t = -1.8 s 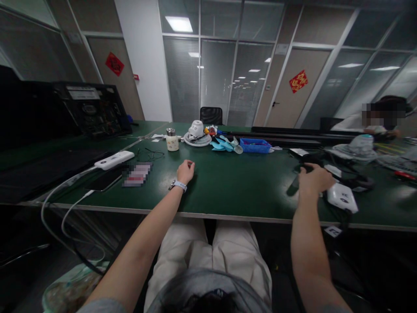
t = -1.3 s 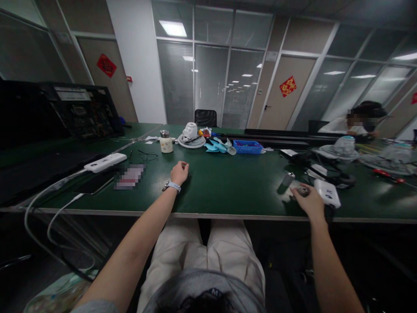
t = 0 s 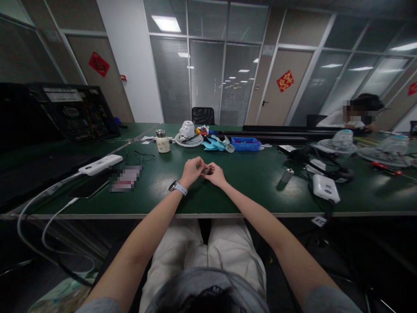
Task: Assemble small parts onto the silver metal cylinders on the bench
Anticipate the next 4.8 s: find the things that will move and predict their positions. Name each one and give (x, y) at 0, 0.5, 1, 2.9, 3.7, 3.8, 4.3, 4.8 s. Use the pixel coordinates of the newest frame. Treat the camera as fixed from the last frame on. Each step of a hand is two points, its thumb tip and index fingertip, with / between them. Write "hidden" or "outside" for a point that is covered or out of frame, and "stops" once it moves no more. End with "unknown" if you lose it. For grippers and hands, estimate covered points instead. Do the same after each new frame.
silver metal cylinder: (208, 170) (210, 168) (213, 168) (309, 187) stops
silver metal cylinder: (285, 178) (285, 178) (285, 178) (285, 178) (290, 175) (290, 176) (222, 160) (222, 159)
small dark metal part: (205, 167) (192, 168) stops
left hand: (205, 166)/(204, 166) (193, 167)/(190, 165) (190, 169)/(187, 166) (185, 157)/(183, 160) (188, 158)/(186, 160) (188, 158)/(186, 161) (192, 165)/(191, 161) (192, 166)/(192, 163)
right hand: (200, 175)/(206, 169) (203, 175)/(206, 165) (207, 174)/(209, 165) (289, 179)/(311, 172) (278, 170)/(291, 169) (279, 170)/(291, 170) (220, 158)/(220, 153) (220, 158)/(220, 153)

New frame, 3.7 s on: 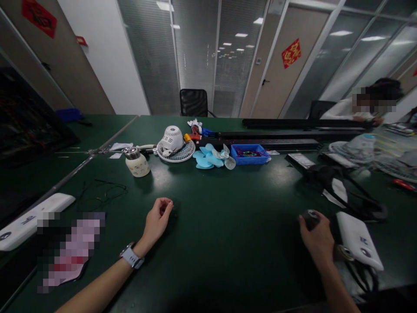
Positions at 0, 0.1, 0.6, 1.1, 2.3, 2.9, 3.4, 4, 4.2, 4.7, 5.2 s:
silver metal cylinder: (311, 218) (311, 218) (221, 199) (221, 196) (206, 198) (204, 199) stops
left hand: (172, 204)/(170, 203) (172, 204)/(171, 203) (179, 218)/(177, 207) (178, 219)/(179, 210) (352, 256)/(379, 260) (348, 253)/(368, 257) (359, 255)/(371, 259) (363, 260)/(363, 256) (363, 262)/(357, 255) (350, 248)/(355, 251) (349, 247)/(356, 253)
right hand: (298, 215)/(313, 211) (300, 215)/(313, 212) (219, 204)/(219, 192) (219, 202)/(219, 190) (205, 205)/(204, 192) (203, 207)/(202, 194) stops

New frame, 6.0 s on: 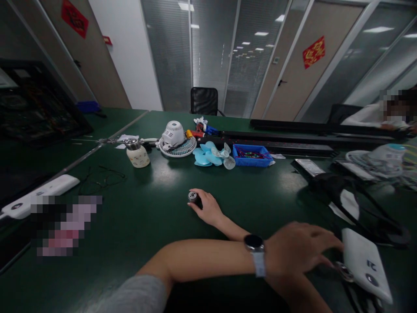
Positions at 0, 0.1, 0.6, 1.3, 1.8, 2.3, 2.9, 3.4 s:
silver metal cylinder: (193, 197) (193, 197) (194, 199) (191, 197) (199, 195) (258, 187) (279, 193) (279, 193)
small dark metal part: hidden hidden (192, 195) (177, 200) stops
left hand: (336, 262)/(342, 248) (271, 216)/(275, 209) (194, 195)/(193, 194) (164, 193)/(164, 185) (161, 193)/(165, 192) (160, 192)/(165, 193) (159, 193)/(165, 196) (156, 197)/(158, 206)
right hand: (190, 205)/(190, 192) (191, 205)/(190, 191) (191, 204)/(190, 194) (189, 207)/(191, 192) (198, 198)/(200, 188) (259, 184)/(260, 182) (268, 187)/(287, 184) (176, 202)/(178, 199)

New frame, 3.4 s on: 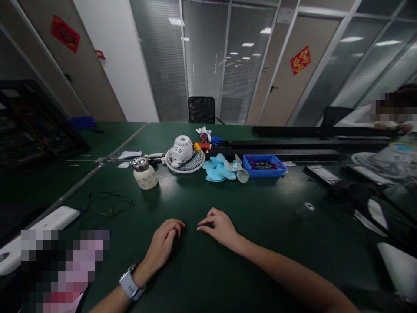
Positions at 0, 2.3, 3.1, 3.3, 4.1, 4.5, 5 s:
silver metal cylinder: hidden (343, 260) (215, 231) (214, 232) (215, 227) (221, 225) (229, 233)
small dark metal part: (197, 228) hidden hidden hidden (209, 223) (207, 226) (205, 229)
left hand: (176, 227)/(178, 238) (187, 229)/(192, 232) (214, 231)/(219, 226) (213, 231)/(219, 229) (202, 224)/(205, 226) (202, 225)/(204, 223) (203, 234)/(203, 217)
right hand: (198, 230)/(198, 226) (332, 264)/(337, 249) (210, 245)/(211, 229) (210, 246)/(212, 229) (214, 238)/(212, 224) (221, 235)/(217, 221) (227, 237)/(221, 224)

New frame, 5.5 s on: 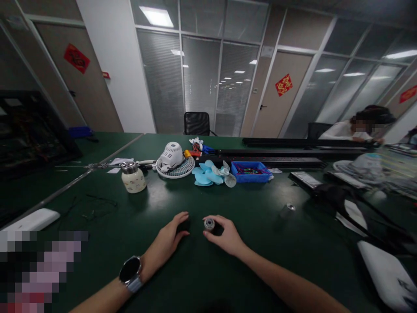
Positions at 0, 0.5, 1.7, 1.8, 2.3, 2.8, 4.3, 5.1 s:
silver metal cylinder: (209, 225) (210, 226) (208, 224) (207, 223) (209, 228) (215, 230) (295, 223) (284, 211)
left hand: (184, 233)/(188, 216) (184, 235)/(186, 218) (184, 231)/(188, 219) (184, 231)/(187, 219) (188, 238)/(189, 222) (192, 237)/(190, 220) (177, 221)/(180, 220) (175, 221)/(179, 223)
right hand: (206, 235)/(203, 221) (206, 237)/(204, 223) (204, 233)/(202, 222) (203, 232)/(202, 221) (203, 239)/(203, 225) (207, 241)/(209, 225) (286, 222)/(292, 217) (248, 224)/(249, 207)

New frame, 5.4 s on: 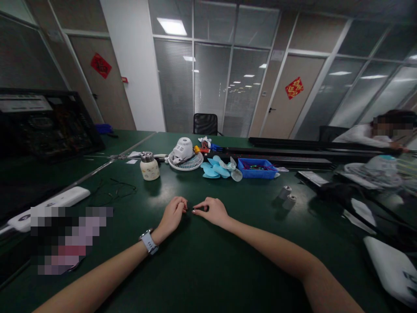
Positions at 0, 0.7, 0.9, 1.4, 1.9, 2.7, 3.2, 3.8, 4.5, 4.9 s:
silver metal cylinder: (285, 193) (285, 193) (285, 193) (285, 193) (283, 189) (206, 206) (207, 209) (218, 204) (218, 205) (223, 199)
small dark metal part: (193, 210) (291, 194) (290, 193) (290, 192) (262, 196) (207, 202) (204, 200) (198, 204) (193, 208) (193, 208)
left hand: (182, 203)/(186, 208) (185, 202)/(188, 208) (186, 202)/(188, 209) (186, 203)/(189, 209) (186, 203)/(189, 209) (206, 209)/(210, 199) (205, 199)/(201, 193) (195, 210)/(194, 196) (188, 198)/(191, 206) (186, 199)/(192, 205)
right hand: (191, 212)/(193, 207) (295, 196)/(293, 195) (292, 195)/(291, 194) (292, 195)/(293, 195) (282, 188)/(287, 186) (205, 215)/(203, 196) (204, 218)/(206, 200) (211, 213)/(216, 199) (213, 209)/(217, 202) (225, 195)/(218, 194)

